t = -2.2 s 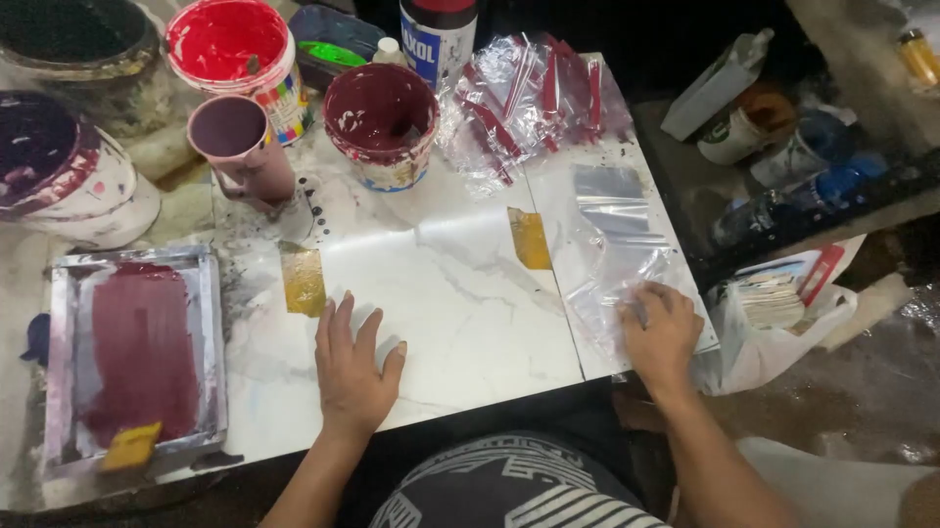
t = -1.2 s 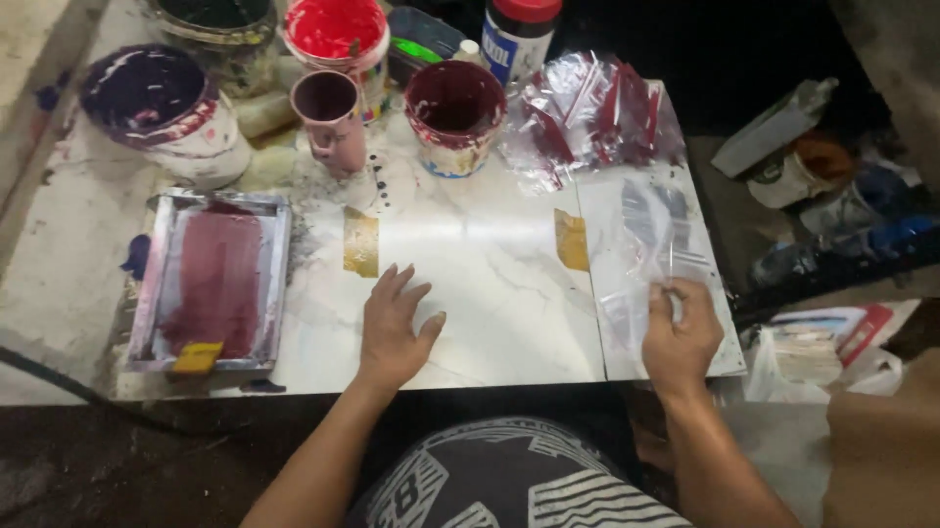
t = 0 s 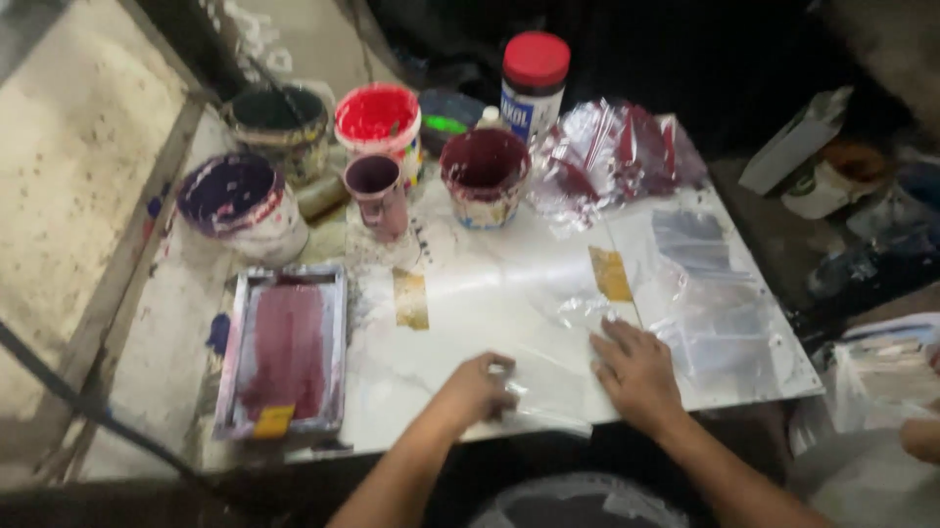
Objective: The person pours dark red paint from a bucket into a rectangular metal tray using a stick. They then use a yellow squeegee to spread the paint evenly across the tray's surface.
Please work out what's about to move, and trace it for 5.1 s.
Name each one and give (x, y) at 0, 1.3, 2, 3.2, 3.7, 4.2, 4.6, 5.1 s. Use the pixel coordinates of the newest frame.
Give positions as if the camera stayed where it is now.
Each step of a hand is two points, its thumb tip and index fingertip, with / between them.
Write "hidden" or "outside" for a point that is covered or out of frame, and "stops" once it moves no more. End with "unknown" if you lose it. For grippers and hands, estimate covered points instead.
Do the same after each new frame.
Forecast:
clear plastic bag: (555, 359) (537, 336) (519, 330) (519, 338) (518, 342) stops
left hand: (513, 403)/(512, 370) (482, 346)/(488, 339) (432, 335)/(432, 330) (410, 329)/(404, 325) (409, 327)/(403, 324) (410, 324)/(404, 308) (497, 375)/(456, 335) (478, 368)/(439, 333)
right hand: (596, 364)/(590, 340) (584, 330)/(576, 276) (621, 325)/(614, 315) (610, 314)/(621, 288) (617, 312)/(628, 288) (629, 300)/(638, 272) (556, 366)/(566, 318) (580, 341)/(593, 307)

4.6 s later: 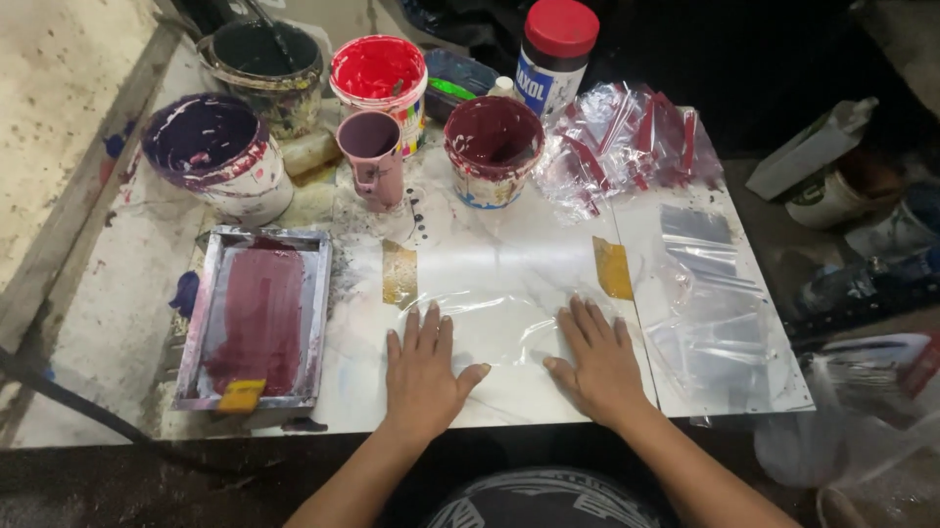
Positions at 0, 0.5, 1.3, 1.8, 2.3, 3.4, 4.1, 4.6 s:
left hand: (486, 364)/(446, 317) (467, 354)/(428, 314) (471, 348)/(439, 312) (474, 355)/(436, 314) (458, 368)/(423, 328) (448, 336)/(424, 301) (200, 330)/(188, 328) (195, 334)/(190, 339)
right hand: (548, 359)/(562, 309) (576, 335)/(592, 300) (575, 325)/(594, 296) (590, 338)/(597, 313) (598, 366)/(600, 356) (599, 365)/(602, 343) (525, 357)/(519, 341) (335, 346)/(339, 321)

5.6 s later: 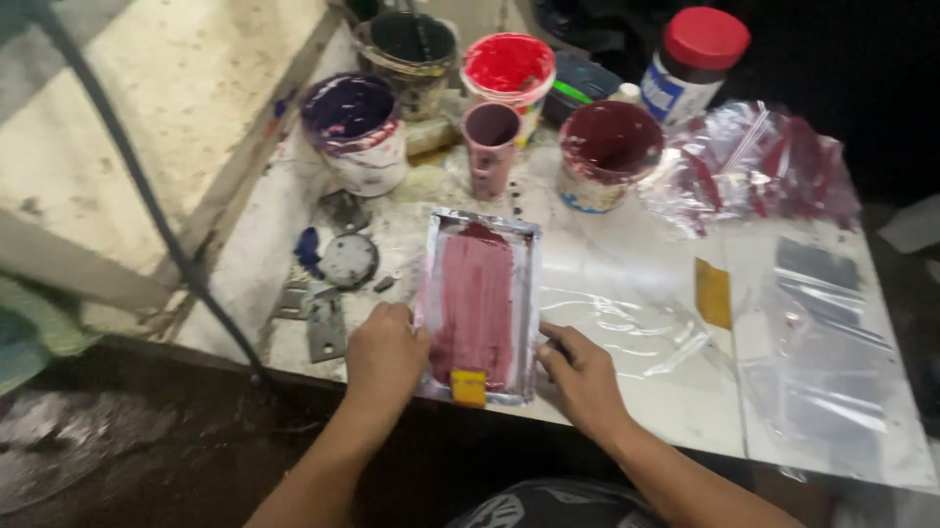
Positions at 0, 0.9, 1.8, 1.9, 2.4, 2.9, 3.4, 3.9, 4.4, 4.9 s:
clear plastic bag: (595, 326) (595, 326) (595, 326) (595, 326) (595, 326) (595, 326) (595, 326) (568, 324) (580, 323) (579, 323)
rectangular metal tray (printing screen): (477, 307) (635, 334) (659, 345) (659, 343) (633, 336) (645, 341) (657, 342) (684, 340) stops
yellow squeegee: (468, 387) (623, 412) (650, 424) (649, 424) (621, 420) (626, 425) (643, 428) (672, 433) stops
left hand: (418, 331)/(406, 331) (578, 344)/(570, 344) (605, 359)/(594, 359) (604, 360)/(594, 358) (579, 359)/(562, 351) (583, 360)/(574, 357) (602, 359)/(579, 351) (489, 316)/(479, 315) (491, 312)/(487, 313) (491, 312)/(487, 308)
right hand: (542, 346)/(537, 324) (706, 379)/(699, 358) (736, 390)/(727, 367) (737, 390)/(728, 366) (732, 385)/(719, 359) (704, 378)/(707, 385) (704, 371)/(730, 393) (736, 372)/(755, 398) (736, 374)/(756, 399) (731, 380)/(744, 391)

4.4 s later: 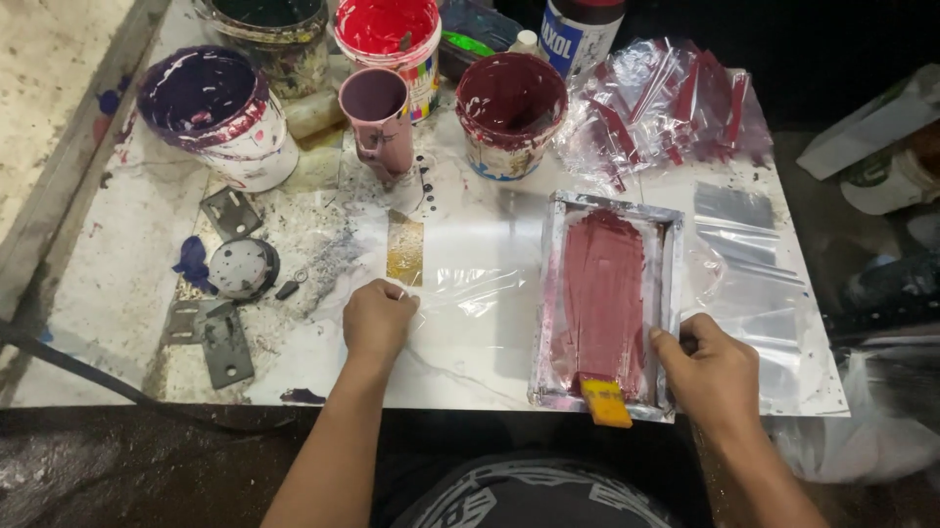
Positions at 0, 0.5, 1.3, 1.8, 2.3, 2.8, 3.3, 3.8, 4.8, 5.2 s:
clear plastic bag: (492, 305) (492, 305) (482, 316) (469, 297) stops
rectangular metal tray (printing screen): (607, 305) (604, 306) (595, 310) (560, 310) (556, 308) (524, 296) (553, 302) (570, 307) stops
yellow squeegee: (605, 402) (604, 403) (594, 400) (556, 399) (549, 395) (521, 383) (552, 384) (568, 389) stops
left hand: (409, 301)/(406, 302) (409, 302)/(405, 297) (384, 292)/(370, 275) (505, 318)/(490, 325) (504, 331)/(486, 324) (466, 324)/(453, 318) (499, 325)/(486, 320) (511, 328)/(499, 327) (515, 331)/(505, 330) (512, 335)/(502, 332)
right hand: (656, 333)/(677, 356) (654, 338)/(669, 346) (644, 338)/(660, 342) (602, 337)/(624, 343) (601, 336)/(621, 336) (616, 308)/(609, 287) (655, 345)/(644, 340) (650, 380)/(639, 362) (644, 397)/(643, 372) (645, 401)/(642, 375)

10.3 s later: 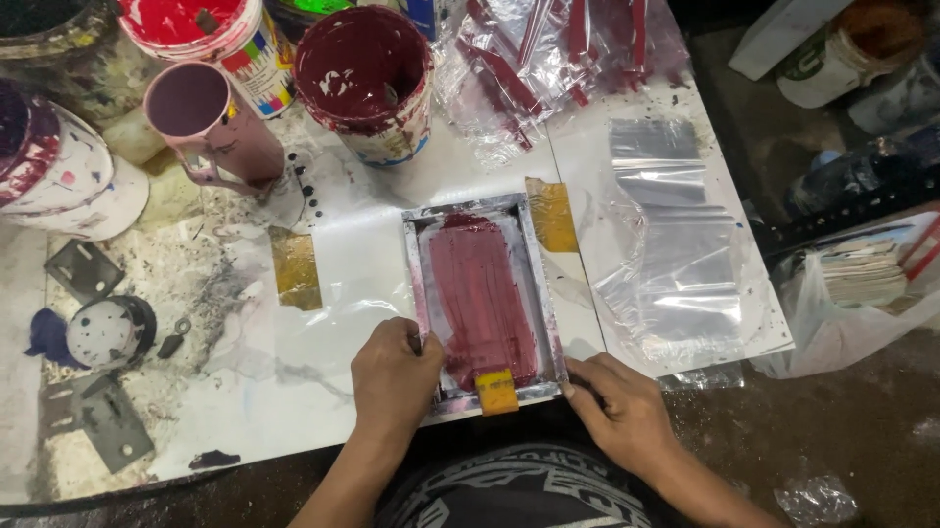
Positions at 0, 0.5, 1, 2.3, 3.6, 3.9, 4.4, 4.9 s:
rectangular metal tray (printing screen): (483, 302) (485, 305) (485, 302) (486, 324) stops
bucket of dark red paint: (364, 82) (364, 82) (364, 82) (364, 82) (400, 306) (386, 302) (400, 299) (410, 282)
paint-covered stick: hidden hidden hidden hidden (452, 360) (440, 348) (425, 350) (437, 348)
left hand: (428, 339)/(421, 343) (432, 339)/(420, 337) (429, 336)/(417, 303) (336, 212)/(307, 183) (272, 284)/(382, 234) (240, 297)/(343, 229) (260, 305)/(363, 241) (292, 271)/(360, 236)
right hand: (568, 387)/(561, 358) (566, 388)/(561, 351) (584, 382)/(559, 348) (467, 147)/(464, 122) (541, 275)/(454, 236) (508, 472)/(518, 384) (467, 392)/(452, 360) (477, 387)/(463, 368)

